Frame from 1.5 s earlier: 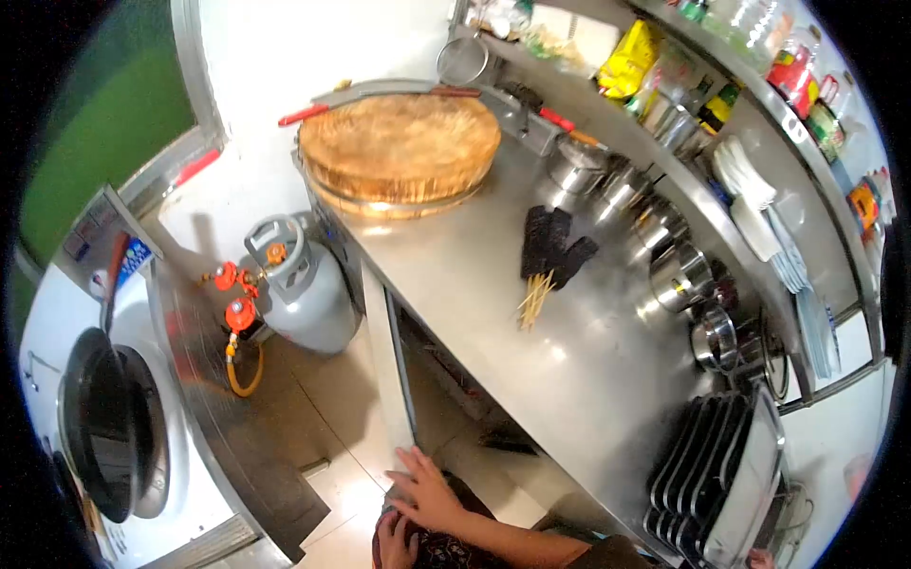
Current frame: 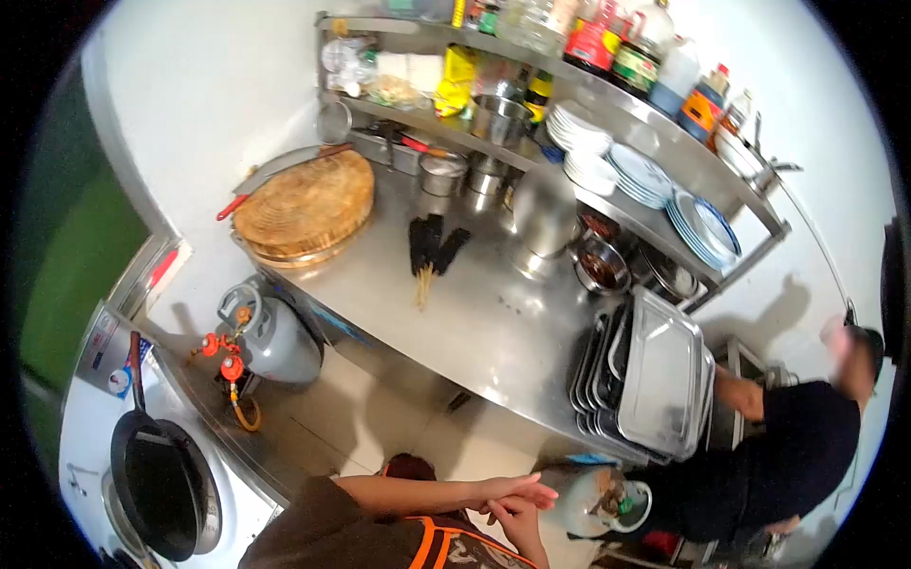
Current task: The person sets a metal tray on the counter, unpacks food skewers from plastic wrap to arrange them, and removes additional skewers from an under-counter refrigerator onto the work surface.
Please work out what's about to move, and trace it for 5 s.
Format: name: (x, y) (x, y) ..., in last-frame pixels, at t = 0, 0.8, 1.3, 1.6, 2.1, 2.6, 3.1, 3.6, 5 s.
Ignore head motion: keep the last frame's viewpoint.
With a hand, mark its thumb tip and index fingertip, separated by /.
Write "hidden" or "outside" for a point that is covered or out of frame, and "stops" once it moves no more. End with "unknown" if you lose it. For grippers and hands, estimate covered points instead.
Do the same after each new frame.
rectangular stainless steel tray: (663, 376) hidden hidden hidden (522, 191) (592, 331) (512, 204) (477, 171) (485, 170)
left hand: (537, 474)/(553, 498) (331, 199)/(349, 202) (318, 193)/(331, 196) (316, 192)/(326, 193) (316, 186)/(327, 191) (410, 212)/(418, 221) (444, 306)/(451, 313) (446, 298)/(454, 305) (488, 344)/(492, 355)
right hand: (489, 502)/(485, 507) (320, 231)/(321, 235) (312, 209)/(315, 214) (315, 220)/(314, 222) (313, 212)/(315, 216) (402, 301)/(404, 301) (459, 433)/(459, 433) (434, 414)/(436, 415) (433, 429)/(435, 432)

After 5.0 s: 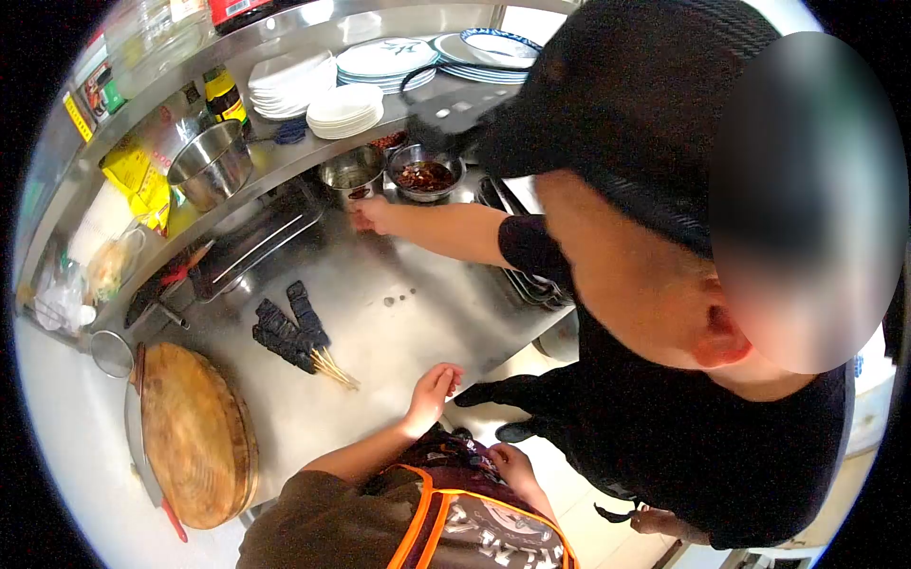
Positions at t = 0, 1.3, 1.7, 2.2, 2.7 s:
left hand: (450, 371)/(462, 373) (568, 427)/(569, 430) (594, 448)/(590, 446) (616, 448)/(613, 449) (689, 451)/(685, 450)
right hand: (491, 453)/(493, 451) (565, 486)/(565, 479) (597, 492)/(597, 493) (620, 461)/(616, 461) (688, 489)/(683, 492)

